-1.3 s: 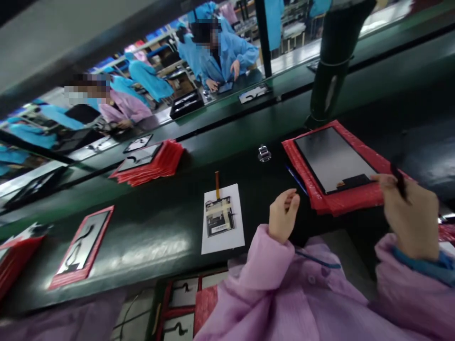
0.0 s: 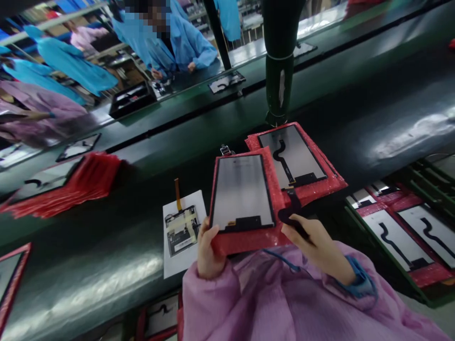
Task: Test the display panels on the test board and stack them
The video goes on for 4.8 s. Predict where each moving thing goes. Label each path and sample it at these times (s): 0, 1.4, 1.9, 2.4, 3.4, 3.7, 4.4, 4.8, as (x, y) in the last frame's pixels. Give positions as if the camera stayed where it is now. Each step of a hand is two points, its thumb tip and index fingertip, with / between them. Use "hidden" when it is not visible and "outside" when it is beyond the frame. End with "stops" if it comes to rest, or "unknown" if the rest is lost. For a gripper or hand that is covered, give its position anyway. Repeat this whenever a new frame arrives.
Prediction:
black curved flex cable: (290, 214) (229, 174) (215, 188) (220, 190) (225, 189) (225, 189) (219, 192) (214, 193)
display panel with silver back: (242, 192) (230, 188) stops
red bubble sleeve: (247, 201) (235, 190) stops
left hand: (216, 221)/(213, 220) (216, 197)/(216, 203) (229, 233)/(231, 231) (231, 237)/(232, 230) (231, 237)/(232, 230) (231, 237)/(233, 230) (229, 235)/(226, 217) (229, 238)/(227, 220)
right hand: (282, 225)/(283, 232) (215, 192)/(215, 191) (224, 214)/(222, 212) (226, 214)/(224, 213) (224, 215)/(225, 212) (224, 214)/(225, 212) (224, 213)/(226, 210) (238, 219)/(220, 222)

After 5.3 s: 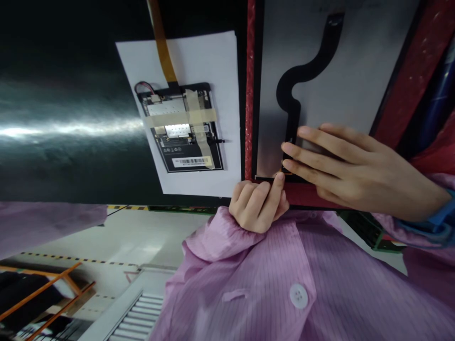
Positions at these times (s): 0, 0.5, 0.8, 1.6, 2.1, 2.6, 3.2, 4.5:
blue pen: (442, 85) (442, 85) (442, 85) (442, 85) (442, 85) (442, 85) hidden (422, 198)
left hand: (281, 192)/(289, 176) (280, 188)/(285, 178) (280, 189)/(281, 174) (276, 192)/(284, 171) (278, 190)/(285, 165) (285, 189)/(293, 168) (277, 42)/(291, 27) (282, 203)/(277, 186)
right hand: (308, 176)/(274, 169) (312, 180)/(281, 163) (310, 179)/(278, 169) (311, 177)/(277, 168) (309, 186)/(284, 161) (324, 203)/(336, 151) outside (352, 179)/(333, 172)

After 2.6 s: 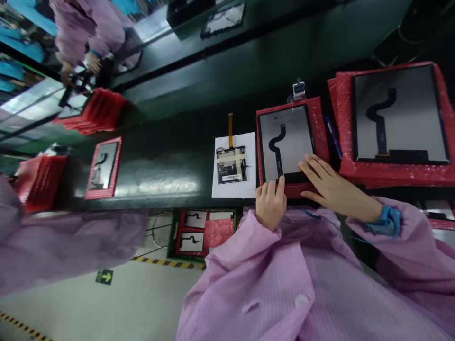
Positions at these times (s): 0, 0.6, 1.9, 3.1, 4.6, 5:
blue pen: (333, 136) hidden (314, 164) outside (309, 179) (306, 186)
left hand: (280, 191)/(283, 178) (267, 133)/(270, 130) (273, 184)/(274, 187) (275, 187)/(276, 186) (283, 205)/(285, 186) (276, 203)/(271, 173)
right hand: (301, 193)/(298, 165) (320, 125)/(321, 116) (288, 159)/(290, 165) (438, 137)/(450, 145) (287, 178)/(276, 182) (269, 191)/(258, 197)

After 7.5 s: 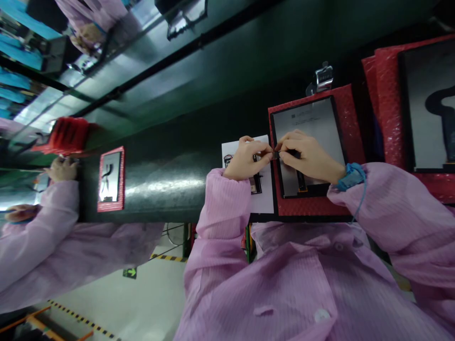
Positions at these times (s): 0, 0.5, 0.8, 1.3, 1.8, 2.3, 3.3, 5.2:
display panel with silver back: (310, 147) (310, 147) (310, 147) (310, 147) (310, 147) (310, 147) (308, 150) (269, 139)
orange ribbon cable: (262, 153) (261, 154) (261, 154) (259, 155) (253, 150) (253, 150) (253, 150) hidden
left hand: (270, 155)/(268, 161) (269, 154)/(269, 160) (270, 154)/(266, 161) (271, 157)/(268, 160) (261, 189)/(254, 179) (264, 188)/(259, 174) (290, 195)/(290, 184) (264, 165)/(258, 153)
right hand: (281, 154)/(285, 160) (279, 154)/(282, 161) (277, 154)/(278, 160) (274, 158)/(274, 162) (300, 131)/(294, 130) (315, 134)/(309, 124) (329, 172)/(339, 147) (270, 190)/(290, 114)

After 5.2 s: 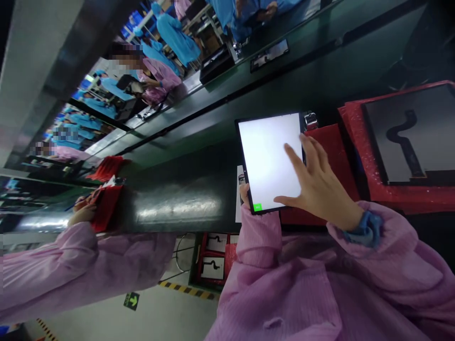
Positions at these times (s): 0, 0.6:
right hand: (272, 197)/(282, 145) (274, 186)/(269, 172)

